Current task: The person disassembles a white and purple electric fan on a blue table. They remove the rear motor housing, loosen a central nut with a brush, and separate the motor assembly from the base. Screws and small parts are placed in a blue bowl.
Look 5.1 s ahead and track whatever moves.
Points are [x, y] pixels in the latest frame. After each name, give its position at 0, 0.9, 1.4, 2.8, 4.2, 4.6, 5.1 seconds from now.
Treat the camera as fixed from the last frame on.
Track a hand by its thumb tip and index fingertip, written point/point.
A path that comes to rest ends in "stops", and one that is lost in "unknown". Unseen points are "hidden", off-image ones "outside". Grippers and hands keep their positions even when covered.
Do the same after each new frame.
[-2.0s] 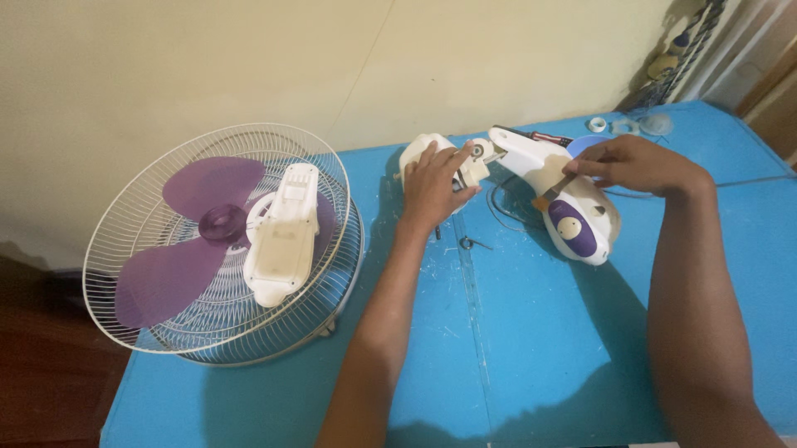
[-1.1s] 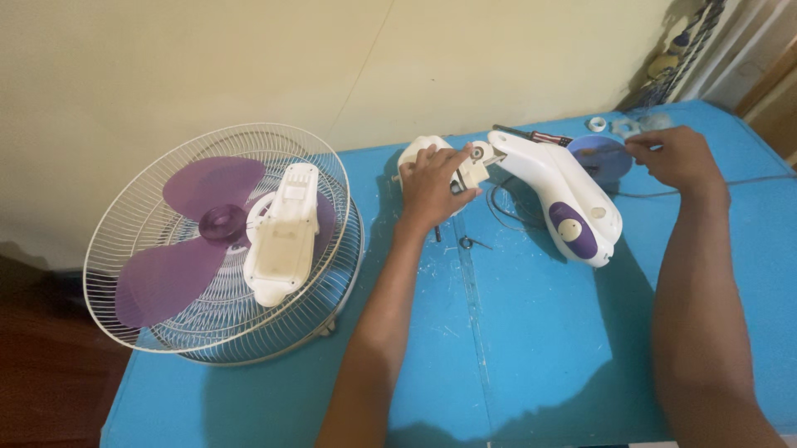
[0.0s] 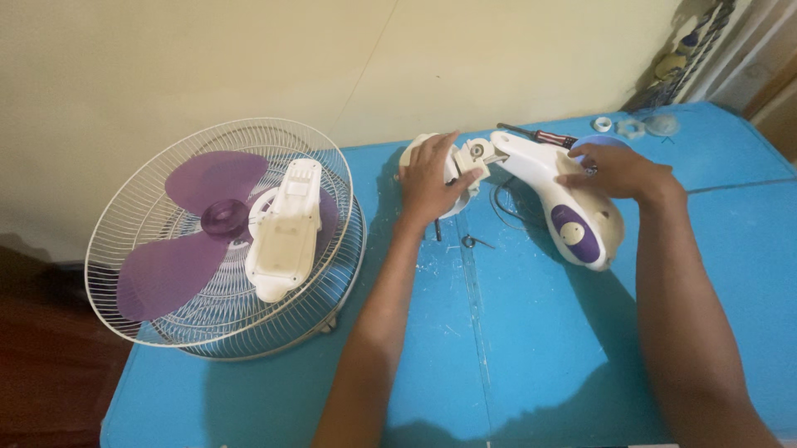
white and purple fan motor and base assembly: [513, 178] [500, 182] [496, 181] [463, 144] [467, 145] [464, 162] [464, 172]
left hand: [482, 173]/[455, 131] [442, 160]/[398, 151] [431, 161]/[378, 132] [435, 145]/[339, 141] [454, 153]/[373, 96] [441, 187]/[391, 88] [436, 195]/[418, 129]
right hand: [556, 180]/[570, 152] [495, 189]/[510, 148] [510, 195]/[511, 152] [514, 177]/[512, 105] [487, 164]/[498, 146] [493, 167]/[493, 149] [495, 172]/[490, 156]

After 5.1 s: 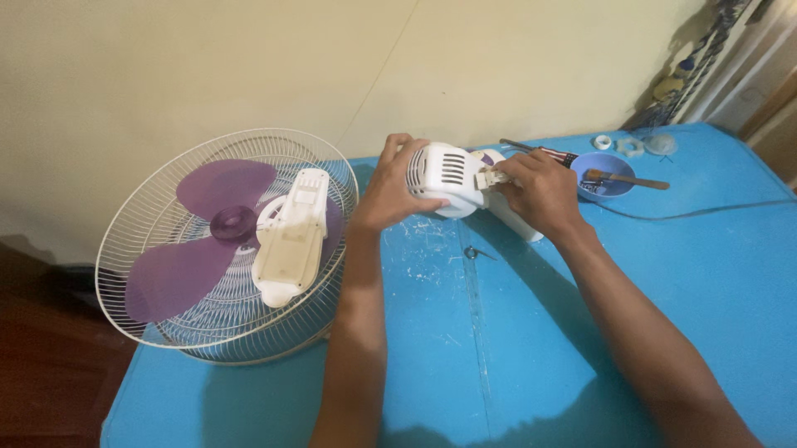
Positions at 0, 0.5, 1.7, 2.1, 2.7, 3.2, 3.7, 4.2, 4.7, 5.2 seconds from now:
small wooden-handled brush: [626, 179] [626, 179] [626, 179] [626, 179] [626, 179] [626, 179] [668, 174] [626, 206] [440, 157] [443, 162]
left hand: [443, 206]/[428, 141] [440, 203]/[423, 145] [432, 232]/[420, 171] [445, 221]/[416, 178] [476, 224]/[468, 166] [617, 189]/[621, 160] [642, 188]/[652, 172] [619, 218]/[631, 206] [445, 154]/[439, 151] [444, 153]/[441, 149]
right hand: [502, 185]/[498, 169] [492, 184]/[492, 166] [505, 218]/[495, 165] [503, 221]/[492, 169] [505, 210]/[524, 158] [689, 186]/[713, 173] [698, 184]/[721, 172] [704, 195]/[707, 177] [509, 208]/[533, 166] [512, 209]/[531, 172]

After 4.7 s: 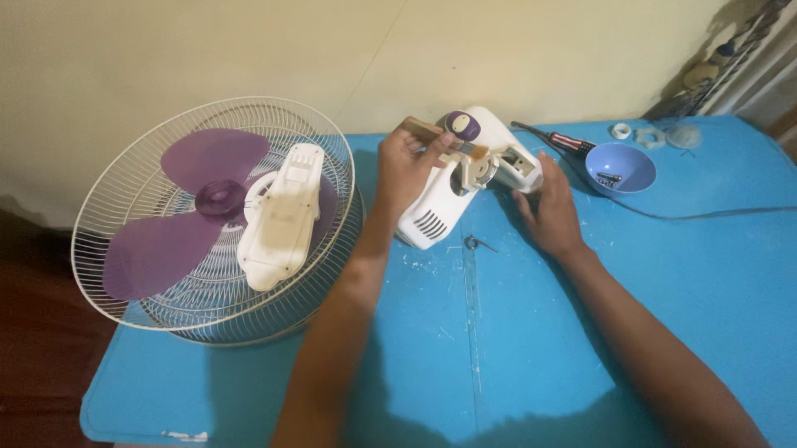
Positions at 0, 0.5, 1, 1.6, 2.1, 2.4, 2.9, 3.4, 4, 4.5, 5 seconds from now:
small wooden-handled brush: [443, 139] [446, 145] [449, 138] [462, 136] [461, 133] [459, 140] [457, 141] [460, 144] [451, 136] [447, 138] [470, 155]
left hand: [449, 136]/[443, 133] [448, 135]/[445, 130] [454, 129]/[451, 122] [466, 128]/[462, 122] [463, 124]/[459, 122] [458, 128]/[459, 124] [459, 132]/[458, 128] [464, 134]/[464, 131] [455, 129]/[453, 126] [452, 130]/[450, 127] [477, 150]/[477, 142]
right hand: [515, 196]/[542, 152] [517, 197]/[540, 158] [518, 190]/[545, 151] [504, 204]/[517, 168] stops

